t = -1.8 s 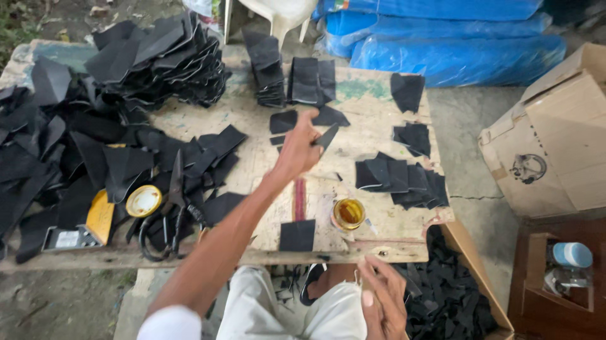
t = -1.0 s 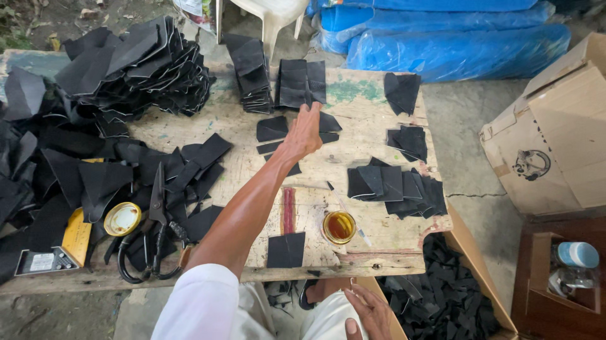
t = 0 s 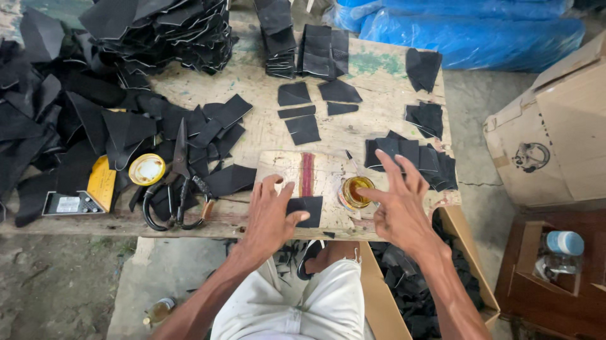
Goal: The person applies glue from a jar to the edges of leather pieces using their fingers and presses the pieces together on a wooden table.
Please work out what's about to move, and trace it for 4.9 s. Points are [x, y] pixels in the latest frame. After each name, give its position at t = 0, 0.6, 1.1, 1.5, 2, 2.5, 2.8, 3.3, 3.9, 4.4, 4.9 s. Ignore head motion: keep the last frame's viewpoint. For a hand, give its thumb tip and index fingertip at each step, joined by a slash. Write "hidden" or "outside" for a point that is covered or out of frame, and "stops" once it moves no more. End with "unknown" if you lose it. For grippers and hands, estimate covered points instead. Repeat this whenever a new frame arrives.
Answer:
square black leather piece: [305, 211] [304, 216] [301, 227] [309, 230] [319, 235] [319, 235] [321, 238] [317, 232] [315, 224] [312, 222] [310, 220]
left hand: [306, 216]/[293, 184] [299, 227]/[297, 204] [297, 235]/[288, 199] [303, 235]/[306, 206] [324, 250]/[323, 217] [324, 249]/[325, 218] [327, 253]/[328, 222] [324, 245]/[322, 212] [324, 244]/[316, 204] [323, 240]/[314, 201] [322, 238]/[312, 201]
right hand: [385, 215]/[362, 194] [387, 217]/[366, 206] [384, 213]/[365, 201] [371, 219]/[357, 207] [339, 243]/[340, 214] [341, 252]/[342, 223] [343, 248]/[345, 218] [335, 261]/[338, 236] [338, 271]/[341, 236] [332, 271]/[337, 240] [330, 267]/[336, 242]

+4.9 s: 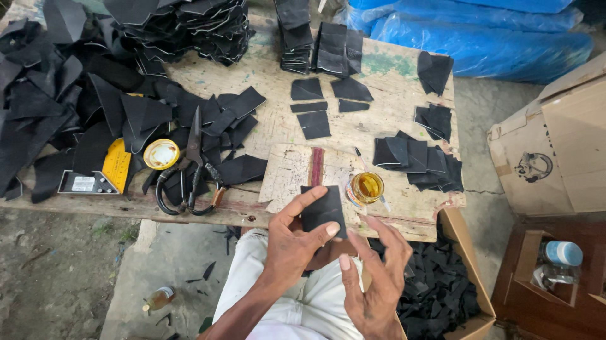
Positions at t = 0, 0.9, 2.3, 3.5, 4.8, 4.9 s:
square black leather piece: [323, 212] [318, 209] [318, 209] [356, 125] [371, 127] [354, 124]
left hand: [336, 228]/[328, 192] [332, 225]/[322, 188] [331, 225]/[321, 188] [348, 130]/[350, 119] [371, 132]/[360, 130] [364, 127]/[358, 129]
right hand: [344, 255]/[352, 232] [357, 262]/[353, 225] [340, 251]/[349, 222] [382, 268]/[384, 246] [369, 279]/[375, 259] [370, 278]/[376, 260]

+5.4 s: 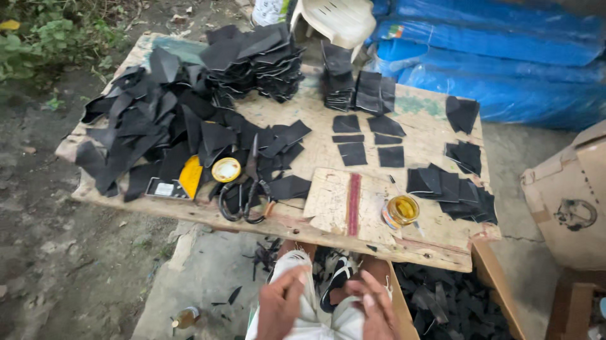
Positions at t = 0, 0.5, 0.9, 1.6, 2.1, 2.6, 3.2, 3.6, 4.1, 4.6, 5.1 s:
notched black leather piece: hidden hidden hidden hidden [261, 110] [345, 224] [345, 237] [346, 236] [353, 238] [343, 226] [344, 233]
left hand: [307, 280]/[310, 276] [306, 277]/[318, 286] [260, 142]/[253, 125] [251, 140]/[249, 119] [256, 112]/[264, 92] [337, 222]/[336, 209] [332, 229]/[326, 228] [332, 226]/[327, 231] [352, 240]/[354, 218] [334, 221]/[331, 220] [332, 227]/[326, 226]
right hand: [364, 299]/[362, 278] [429, 269]/[412, 248] [390, 303]/[374, 278] [383, 305]/[386, 279] [383, 309]/[385, 285] [383, 264]/[402, 244] [361, 259]/[380, 235] [362, 257]/[380, 235] [361, 258]/[380, 236] [363, 259]/[385, 236] [362, 253]/[382, 233]

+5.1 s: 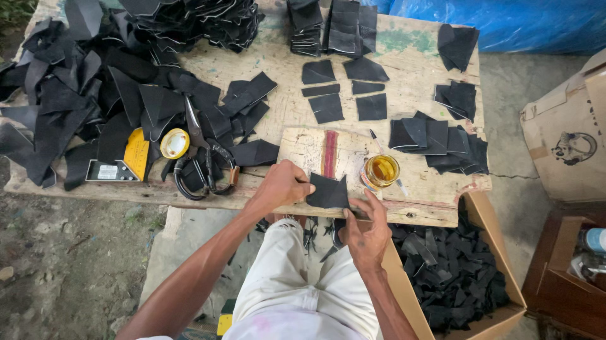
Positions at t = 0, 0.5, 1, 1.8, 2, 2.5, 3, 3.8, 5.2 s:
tapered black leather piece: [162, 105] [162, 105] [162, 105] [162, 105] [162, 105] [162, 105] [158, 93] [149, 70] [117, 95]
left hand: [312, 188]/[306, 187] [310, 186]/[303, 193] [310, 185]/[303, 190] [307, 178]/[305, 185] [264, 150]/[270, 149] [254, 155]/[251, 136] [165, 102]/[132, 79] [155, 91]/[154, 64] [217, 178]/[198, 161]

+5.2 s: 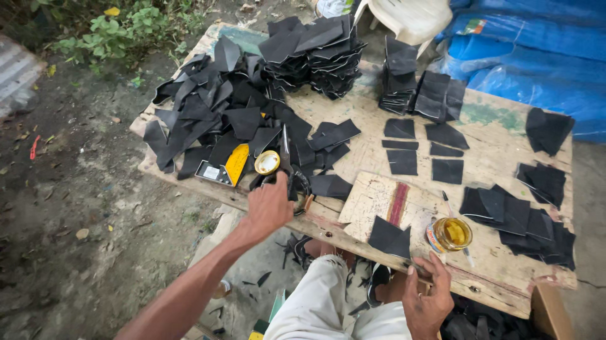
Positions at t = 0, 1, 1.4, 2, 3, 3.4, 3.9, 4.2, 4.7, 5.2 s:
four-sided black leather piece: [296, 127] [296, 127] [296, 127] [296, 127] [296, 127] [296, 127] [311, 117] [340, 138] [397, 213] [400, 216]
large black-handled scissors: [286, 168] [195, 116] [201, 117] stops
yellow jar lid: [267, 162] [267, 162] [267, 162] [341, 168] [464, 238] [467, 238] [466, 240] stops
left hand: [293, 203]/[281, 185] [194, 148]/[183, 144] [238, 152]/[234, 142] [331, 164]/[333, 154] [388, 185]/[400, 174] [294, 143]/[308, 115] [306, 109]/[310, 101] [334, 126]/[340, 117] [400, 200]/[409, 192] [404, 206]/[413, 195]
right hand: [412, 268]/[433, 253] [477, 278]/[498, 265] [454, 280]/[481, 269] [444, 269]/[498, 254] [438, 247]/[504, 227] [440, 249]/[501, 229] [439, 249]/[502, 231] [437, 257]/[508, 236] [407, 283]/[435, 266] [406, 279]/[436, 259]

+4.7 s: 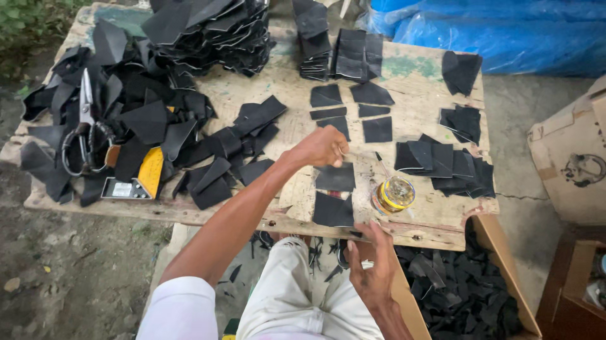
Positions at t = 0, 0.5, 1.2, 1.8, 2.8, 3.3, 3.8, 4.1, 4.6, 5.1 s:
large black-handled scissors: [86, 123] [86, 123] [86, 123] [86, 123] [86, 123] [92, 125] [70, 124] [165, 174] [405, 273] [450, 297]
left hand: [336, 162]/[344, 152] [340, 167]/[348, 154] [327, 155]/[340, 149] [333, 161]/[341, 154] [173, 117]/[168, 107] [98, 147]/[80, 144] [83, 148]/[64, 149] [159, 243]/[161, 237] [385, 326]/[378, 301] [346, 226]/[332, 209]
right hand: [352, 243]/[372, 221] [352, 238]/[375, 213] [352, 238]/[375, 213] [353, 237]/[376, 212] [382, 269]/[385, 265] [376, 259]/[374, 253] [376, 273]/[378, 266] [362, 291]/[364, 301] [389, 315]/[387, 296] [416, 312]/[411, 299]

